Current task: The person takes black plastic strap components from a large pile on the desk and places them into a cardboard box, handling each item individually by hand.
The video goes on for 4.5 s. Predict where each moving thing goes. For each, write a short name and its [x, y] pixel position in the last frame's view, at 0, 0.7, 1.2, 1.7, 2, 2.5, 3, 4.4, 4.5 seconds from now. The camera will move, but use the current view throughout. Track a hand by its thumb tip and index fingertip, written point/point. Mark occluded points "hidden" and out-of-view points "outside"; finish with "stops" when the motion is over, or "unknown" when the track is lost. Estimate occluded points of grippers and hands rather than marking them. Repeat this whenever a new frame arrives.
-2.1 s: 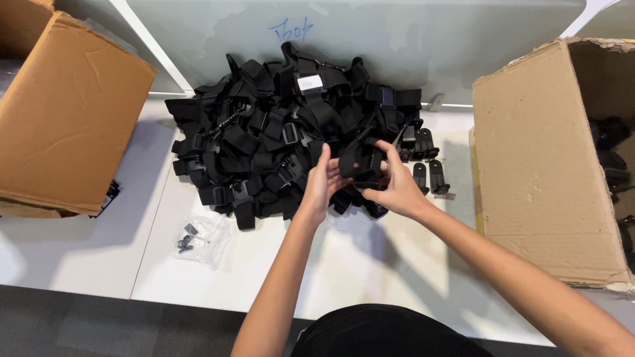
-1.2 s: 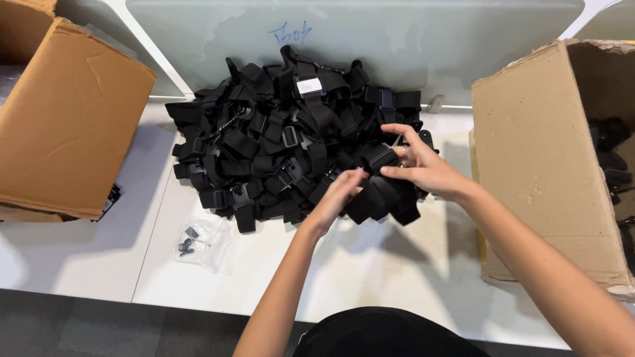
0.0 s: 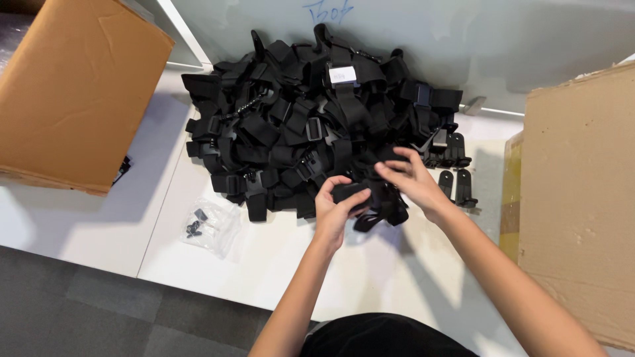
black elastic head strap with buckles: [369, 193] [272, 122] [255, 103] [253, 101] [253, 101] hidden hidden hidden hidden
left hand: [367, 191]/[351, 181] [261, 144]/[248, 136] [259, 122]/[238, 106] [272, 123]/[256, 94] [315, 121]/[304, 81] [502, 144]/[545, 79] outside [596, 215]/[584, 200] [597, 214]/[584, 199]
right hand: [382, 166]/[395, 150] [281, 119]/[279, 84] [269, 112]/[257, 81] [279, 124]/[271, 96] [321, 116]/[324, 100] [499, 130]/[517, 88] outside [607, 263]/[590, 251] [603, 265]/[575, 253]

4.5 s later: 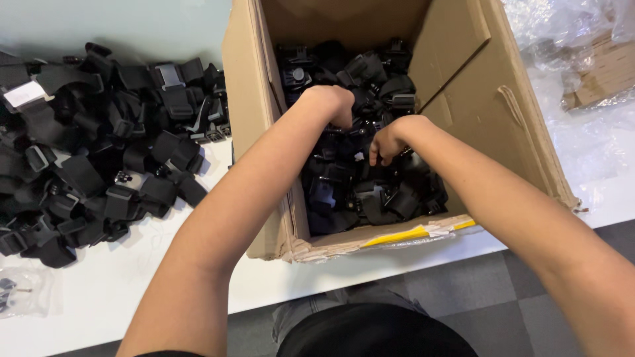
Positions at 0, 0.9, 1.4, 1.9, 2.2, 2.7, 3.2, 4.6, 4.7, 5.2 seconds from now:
black elastic head strap with buckles: hidden hidden hidden [374, 87] [375, 74] [382, 34] [374, 21] [370, 20] [372, 19] [379, 26]
left hand: [343, 127]/[339, 117] [339, 128]/[335, 112] [334, 120]/[335, 112] [367, 116]/[371, 73] [370, 96]/[366, 69] [371, 58]/[374, 24] [364, 64]/outside [373, 24]/outside [374, 24]/outside [367, 18]/[347, 13]
right hand: [387, 168]/[373, 165] [390, 163]/[385, 156] [380, 174]/[385, 156] [375, 75]/[384, 76] [378, 61]/[392, 55] [389, 32]/[390, 32] [386, 44]/outside [401, 15]/outside [394, 25]/outside [384, 39]/outside

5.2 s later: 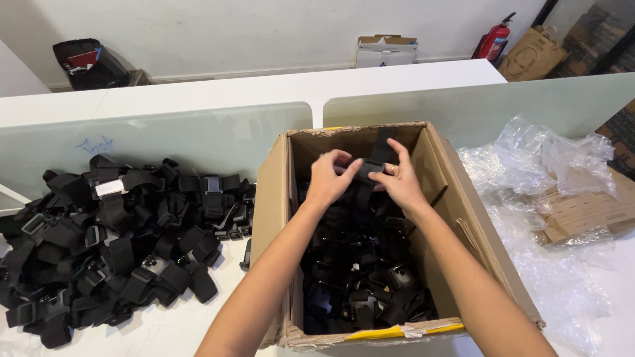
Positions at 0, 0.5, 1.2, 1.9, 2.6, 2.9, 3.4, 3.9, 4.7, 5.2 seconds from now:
black elastic head strap with buckles: [369, 167] [367, 175] [363, 184] [364, 178] [366, 165] [361, 160] [243, 158] [139, 203] [89, 224] [80, 228]
left hand: [360, 162]/[348, 157] [366, 181]/[358, 175] [359, 183]/[350, 184] [334, 169]/[327, 174] [335, 159]/[328, 160] [331, 161]/[327, 147] [197, 168]/[194, 154] [119, 221]/[135, 208] [72, 239]/[68, 211] [50, 227]/[73, 240]
right hand: [373, 175]/[389, 140] [367, 187]/[371, 152] [373, 186]/[369, 182] [402, 176]/[397, 170] [380, 185]/[401, 148] [383, 182]/[397, 144] [270, 175]/[270, 123] [135, 217]/[140, 168] [77, 228]/[91, 207] [65, 196]/[80, 198]

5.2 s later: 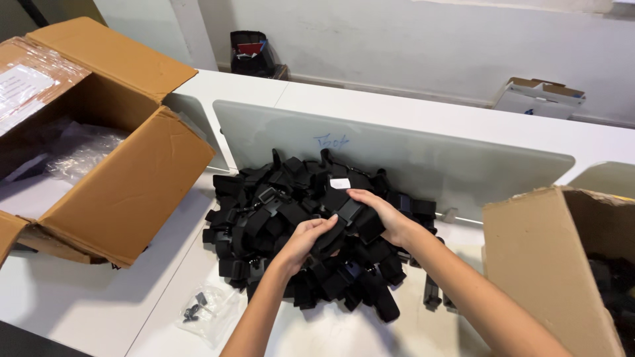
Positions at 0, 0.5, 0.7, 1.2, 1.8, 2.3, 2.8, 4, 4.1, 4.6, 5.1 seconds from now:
black elastic head strap with buckles: [345, 222] [308, 176] [303, 167] [303, 163] [300, 166] [300, 166] [300, 166] hidden hidden hidden hidden
left hand: [335, 217]/[338, 232] [293, 190]/[288, 184] [283, 179]/[275, 176] [304, 182]/[299, 167] [305, 186]/[304, 174] [360, 183]/[351, 170] [570, 219]/[558, 197] [565, 293]/[563, 290] [564, 292]/[562, 288] [561, 289]/[552, 284] [558, 288]/[548, 282]
right hand: [355, 194]/[346, 194] [322, 166]/[325, 150] [313, 153]/[316, 146] [318, 156]/[318, 151] [324, 162]/[324, 151] [386, 183]/[381, 164] [601, 203]/[590, 182] [557, 352]/[534, 332] outside/[529, 341] outside/[522, 354] outside/[527, 351]

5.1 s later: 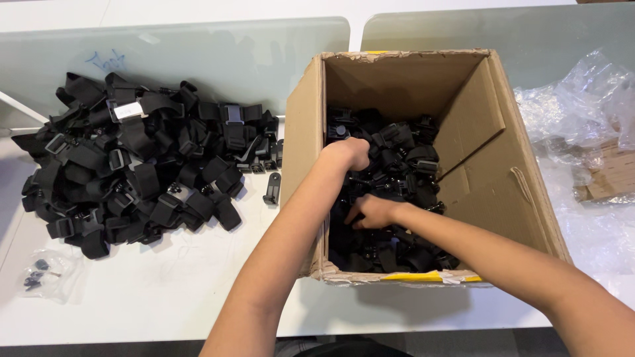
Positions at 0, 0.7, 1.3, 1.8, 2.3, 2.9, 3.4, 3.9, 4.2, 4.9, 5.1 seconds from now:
black elastic head strap with mount screw: hidden [395, 148] [387, 121] [392, 128] [404, 118] [398, 106] [395, 107] [395, 112] [394, 117] stops
left hand: [358, 161]/[359, 158] [390, 125]/[377, 133] [393, 126]/[376, 115] [388, 133]/[383, 103] [407, 145]/[399, 96] [406, 147]/[399, 72] [402, 143]/[387, 68] [388, 120]/[386, 100] [387, 113]/[379, 101] [391, 119]/[387, 105] [389, 117]/[384, 105]
right hand: [358, 227]/[348, 222] [403, 130]/[411, 126] [417, 108]/[418, 97] [398, 116]/[398, 124] [424, 100]/[416, 107] [403, 111]/[407, 114] [405, 112]/[403, 112] [408, 108]/[405, 107] [405, 116]/[409, 115] [394, 128]/[403, 119] [395, 117]/[413, 124]

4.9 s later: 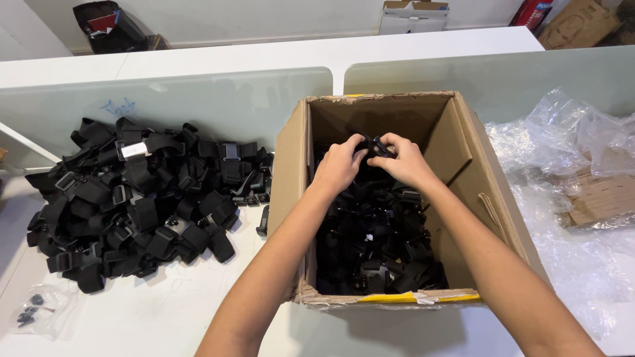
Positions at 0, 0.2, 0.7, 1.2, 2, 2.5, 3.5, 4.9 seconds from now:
black elastic head strap with mount screw: [370, 151] [372, 153] [367, 150] [372, 147] [373, 140] [383, 141] [388, 155] [365, 138]
left hand: [365, 152]/[362, 140] [364, 150]/[360, 140] [347, 144]/[342, 140] [329, 138]/[325, 132] [333, 143]/[325, 131] [345, 152]/[342, 147] [366, 130]/[382, 154] [364, 144]/[355, 120]
right hand: [369, 159]/[378, 151] [369, 150]/[388, 155] [377, 142]/[392, 146] [402, 129]/[403, 137] [404, 126]/[421, 133] [413, 125]/[423, 131] [404, 131]/[413, 146] [374, 146]/[373, 143]

